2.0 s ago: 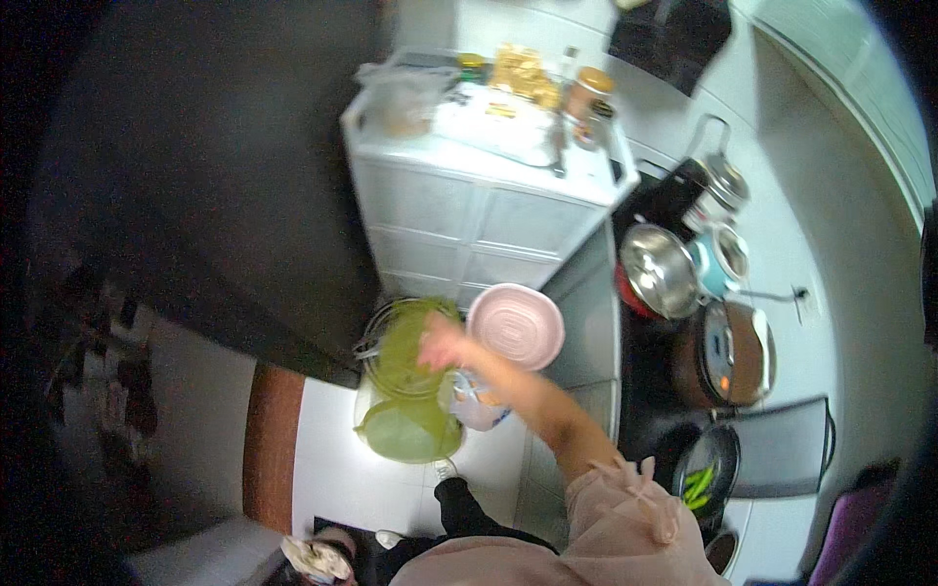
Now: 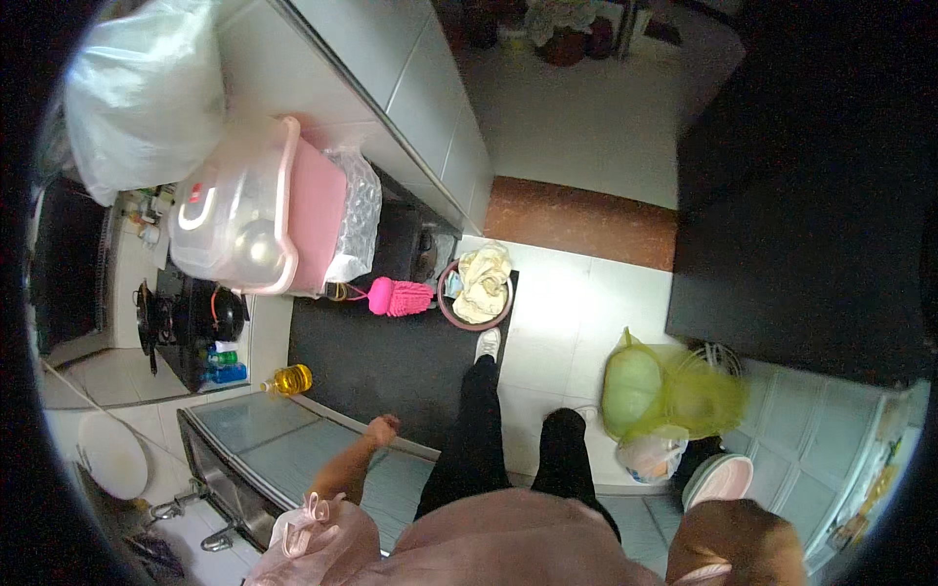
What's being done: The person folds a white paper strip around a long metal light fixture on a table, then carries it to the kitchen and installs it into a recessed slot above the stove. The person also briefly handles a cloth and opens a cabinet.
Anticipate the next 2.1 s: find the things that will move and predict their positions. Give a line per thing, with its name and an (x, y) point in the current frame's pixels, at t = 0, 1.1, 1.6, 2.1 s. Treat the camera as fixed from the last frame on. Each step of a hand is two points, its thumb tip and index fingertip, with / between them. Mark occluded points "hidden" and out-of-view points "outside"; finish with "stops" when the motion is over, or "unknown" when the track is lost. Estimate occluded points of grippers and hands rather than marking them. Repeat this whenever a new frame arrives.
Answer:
left hand: (398, 427)/(395, 423) (449, 354)/(450, 353) (440, 346)/(437, 338) (463, 325)/(462, 328)

